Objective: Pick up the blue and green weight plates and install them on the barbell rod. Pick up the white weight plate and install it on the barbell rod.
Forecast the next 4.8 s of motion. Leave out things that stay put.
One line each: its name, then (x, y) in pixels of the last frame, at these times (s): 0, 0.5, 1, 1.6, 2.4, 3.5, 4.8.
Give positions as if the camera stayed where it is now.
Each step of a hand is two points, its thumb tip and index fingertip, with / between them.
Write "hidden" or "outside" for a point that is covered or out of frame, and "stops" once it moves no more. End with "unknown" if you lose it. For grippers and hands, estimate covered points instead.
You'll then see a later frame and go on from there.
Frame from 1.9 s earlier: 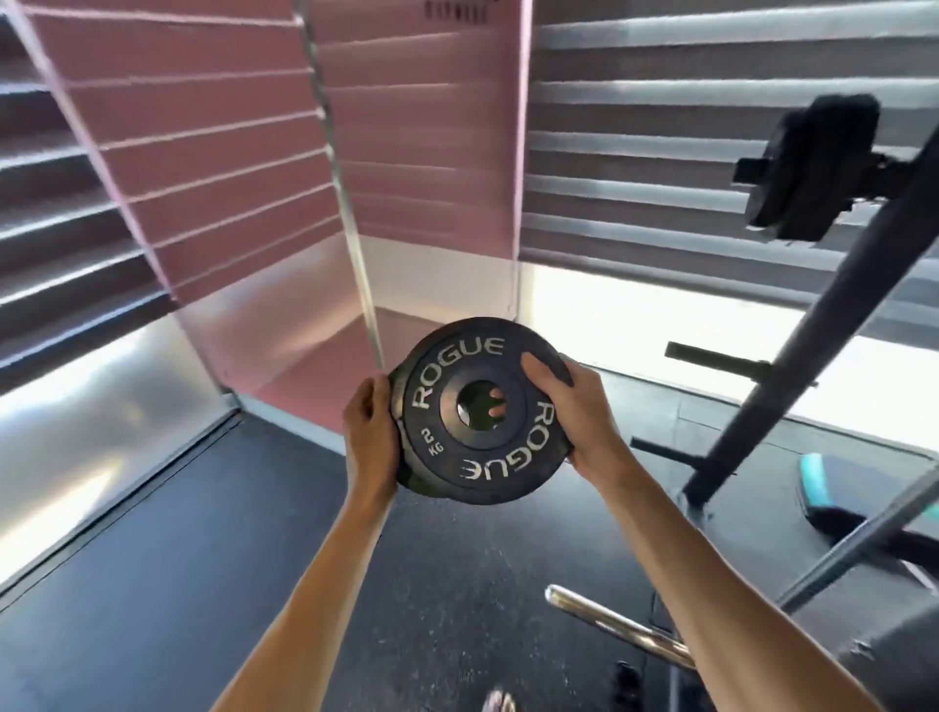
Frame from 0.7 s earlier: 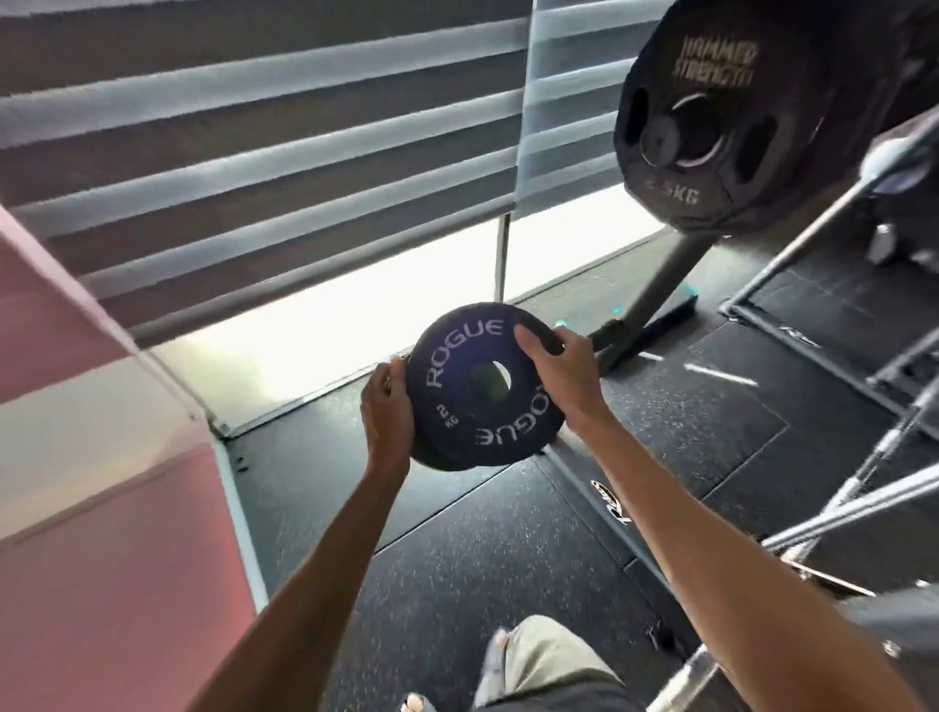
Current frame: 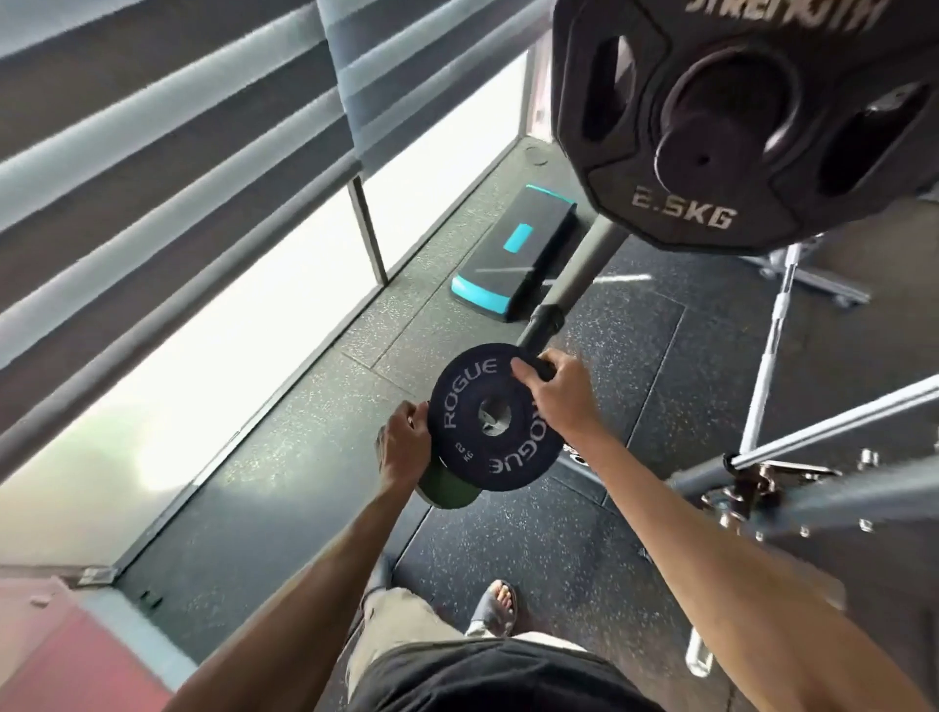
blue Rogue weight plate: (496, 417) (479, 431) (480, 386) (506, 346) (521, 351) (521, 351) hidden
green Rogue weight plate: (446, 482) (415, 452) (399, 430) (436, 417) (486, 394) (513, 372) hidden
left hand: (420, 403)/(424, 417) (422, 412)/(412, 416) (411, 410)/(407, 407) (427, 396)/(422, 390) (467, 381)/(473, 389) (643, 565)/(629, 577) outside
right hand: (513, 364)/(525, 376) (476, 393)/(494, 393) (480, 384)/(498, 369) (522, 353)/(532, 328) (530, 425)/(530, 412) (644, 641)/(625, 637) outside

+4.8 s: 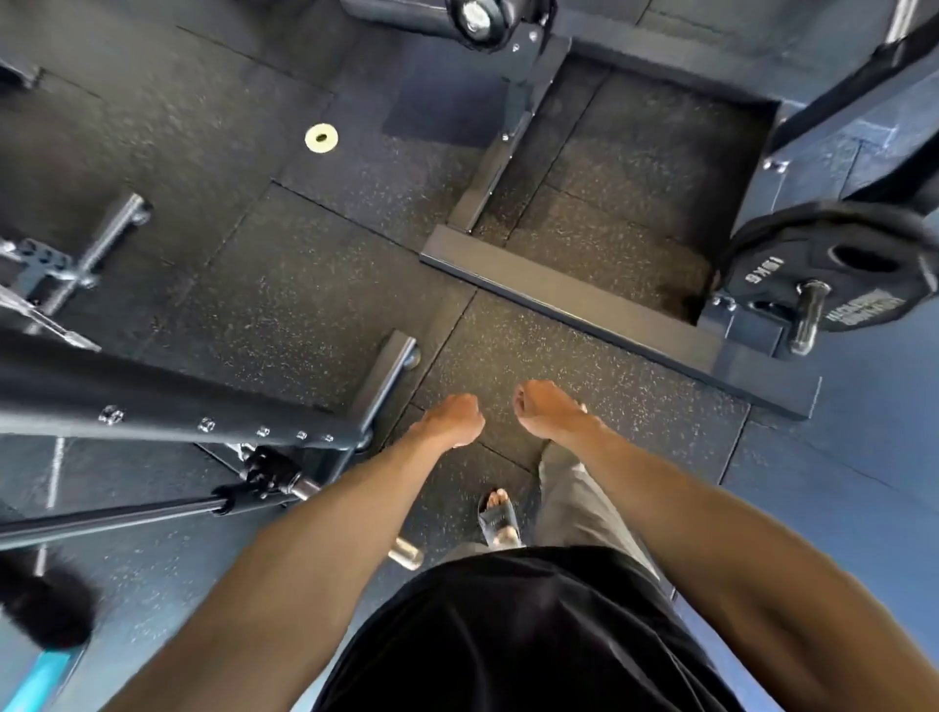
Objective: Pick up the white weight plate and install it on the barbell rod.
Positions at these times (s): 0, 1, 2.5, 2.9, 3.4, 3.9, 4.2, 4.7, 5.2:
small white weight plate: (321, 138) (321, 138) (321, 138) (320, 138) (283, 107) (160, 18) (135, 19) (209, 96) (343, 196)
left hand: (469, 417)/(464, 425) (350, 155)/(355, 171) (295, 125)/(289, 131) (315, 138)/(299, 143) (278, 107)/(263, 117) (151, 19)/(151, 49) (127, 22)/(138, 35) (246, 83)/(243, 92) (378, 183)/(367, 188)
right hand: (529, 401)/(531, 421) (379, 112)/(383, 125) (319, 111)/(325, 111) (324, 132)/(336, 122) (282, 96)/(295, 91) outside/(161, 1) (128, 4)/outside (182, 95)/(198, 106) (305, 190)/(319, 195)

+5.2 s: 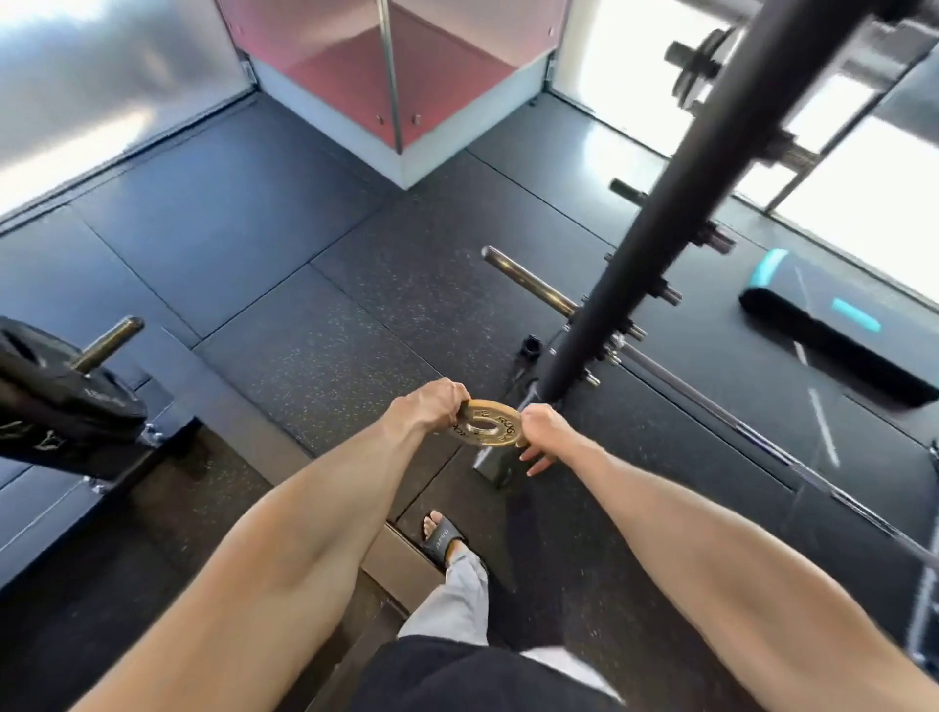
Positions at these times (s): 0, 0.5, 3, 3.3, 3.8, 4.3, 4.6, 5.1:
blue Rogue weight plate: hidden hidden (719, 52) (719, 52) (719, 52) (743, 58) (751, 67) (749, 69)
green Rogue weight plate: hidden hidden (701, 42) (701, 42) (711, 41) (733, 65) (741, 72) (740, 70)
small white weight plate: (486, 423) (402, 305) (668, 27) (674, 35) (700, 49) (723, 72) (732, 79) (725, 70)
left hand: (443, 414)/(458, 420) (366, 304)/(372, 303) (681, 23)/(685, 29) (682, 34)/(690, 37) (703, 53)/(693, 64) (725, 64)/(717, 79) (733, 69)/(724, 83) (773, 2)/(766, 13)
right hand: (524, 426)/(514, 437) (413, 300)/(424, 299) (671, 27)/(673, 34) (682, 33)/(664, 47) (694, 50)/(678, 38) (720, 69)/(707, 82) (726, 77)/(709, 95) (745, 18)/(731, 33)

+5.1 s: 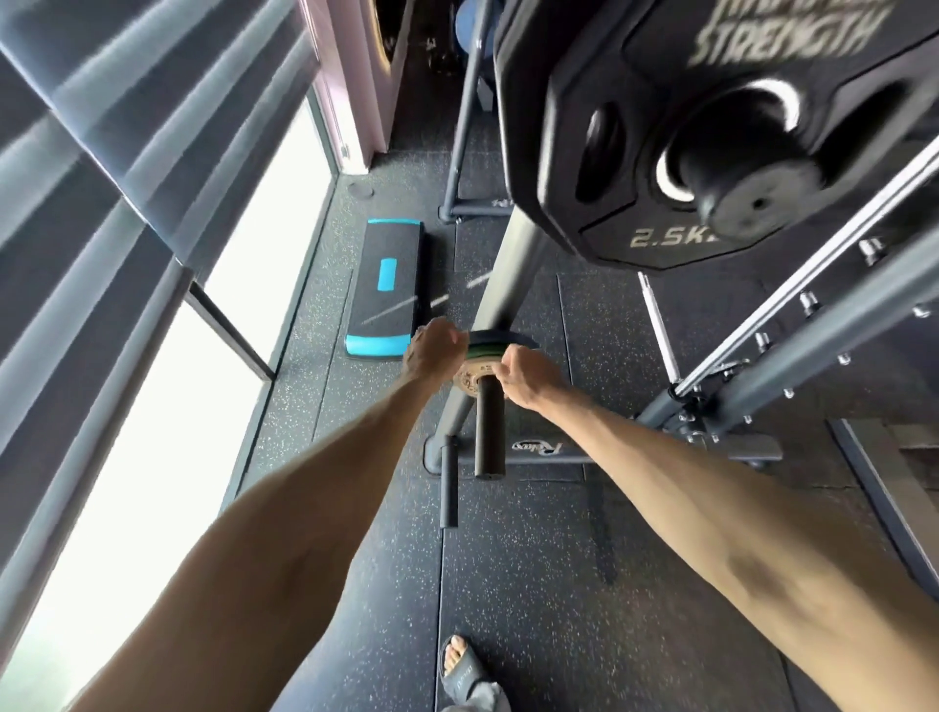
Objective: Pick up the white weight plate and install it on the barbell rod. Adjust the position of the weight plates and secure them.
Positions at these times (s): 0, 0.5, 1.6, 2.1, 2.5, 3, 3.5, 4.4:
black 2.5 kg Hammer Strength plate: (726, 139) (726, 139) (679, 144) (663, 145) (646, 138) (673, 126) (650, 135) hidden
left hand: (460, 330)/(458, 341) (367, 158)/(379, 177) (755, 10)/outside (692, 36)/outside (674, 26)/outside outside (30, 118)/(48, 134) (203, 130)/(207, 144)
right hand: (498, 357)/(510, 372) (442, 236)/(465, 258) (905, 31)/outside outside outside outside (133, 90)/(170, 99) (239, 137)/(254, 144)

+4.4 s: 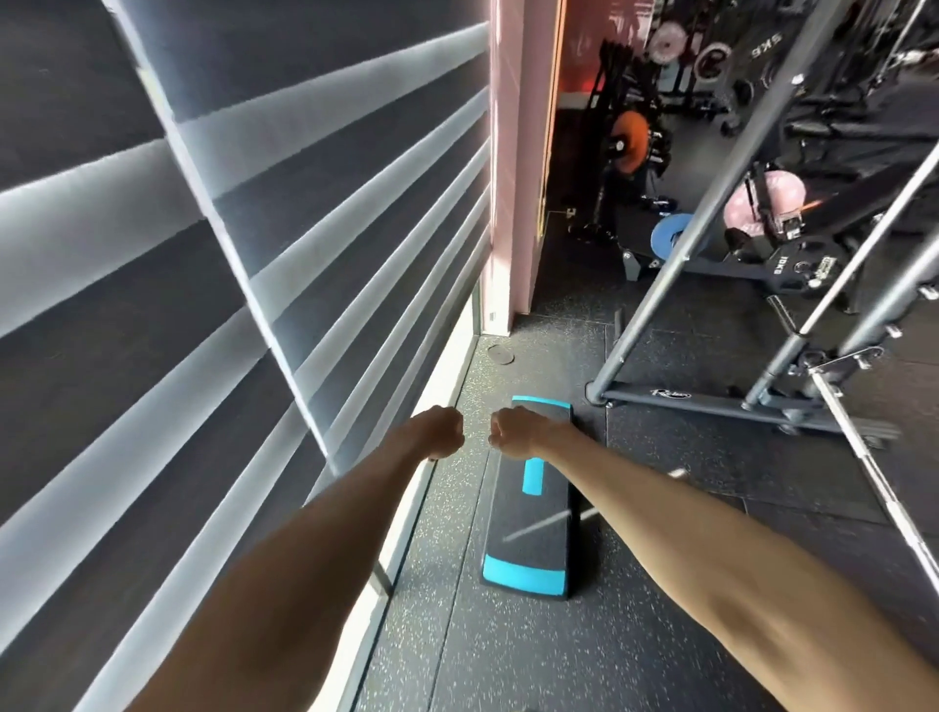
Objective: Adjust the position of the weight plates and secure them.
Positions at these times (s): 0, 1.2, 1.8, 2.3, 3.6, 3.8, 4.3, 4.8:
blue Rogue weight plate: (675, 238) (675, 238) (675, 238) (675, 238) (684, 227) (685, 225) (689, 215) (694, 203)
left hand: (457, 424)/(453, 435) (537, 225)/(537, 231) (602, 192)/(601, 199) (677, 180)/(672, 186) (688, 215)/(682, 222) (687, 216)/(682, 212) (698, 212)/(702, 223) (672, 134)/(668, 143)
right hand: (494, 431)/(503, 429) (550, 238)/(552, 246) (613, 201)/(612, 210) (675, 193)/(673, 200) (675, 219)/(667, 228) (674, 223)/(667, 231) (674, 213)/(667, 220) (663, 137)/(660, 144)

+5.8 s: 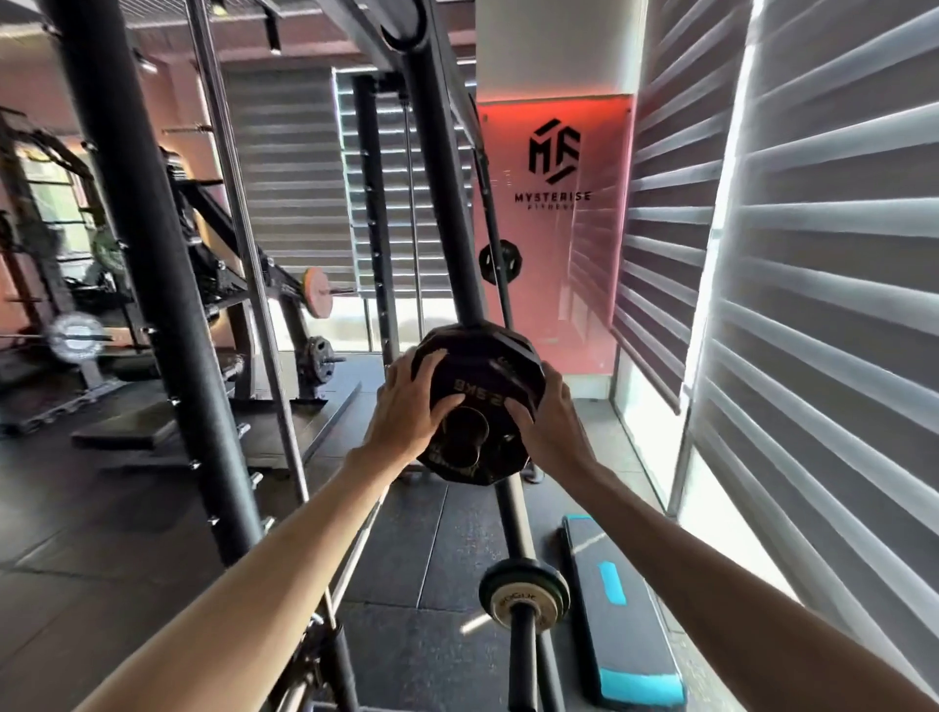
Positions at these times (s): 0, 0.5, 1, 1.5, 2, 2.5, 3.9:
larger black polygonal weight plate: (477, 346) (485, 342) (486, 339) (484, 338) (493, 339) (498, 335) (499, 334)
left hand: (459, 394)/(442, 354) (454, 391)/(436, 354) (447, 393)/(427, 358) (443, 394)/(419, 360) (433, 374)/(414, 340) (439, 366)/(422, 335) (444, 351)/(440, 326)
right hand: (509, 403)/(533, 362) (510, 391)/(532, 358) (503, 380)/(528, 354) (501, 377)/(528, 346) (508, 371)/(530, 341) (509, 362)/(526, 336) (512, 350)/(523, 339)

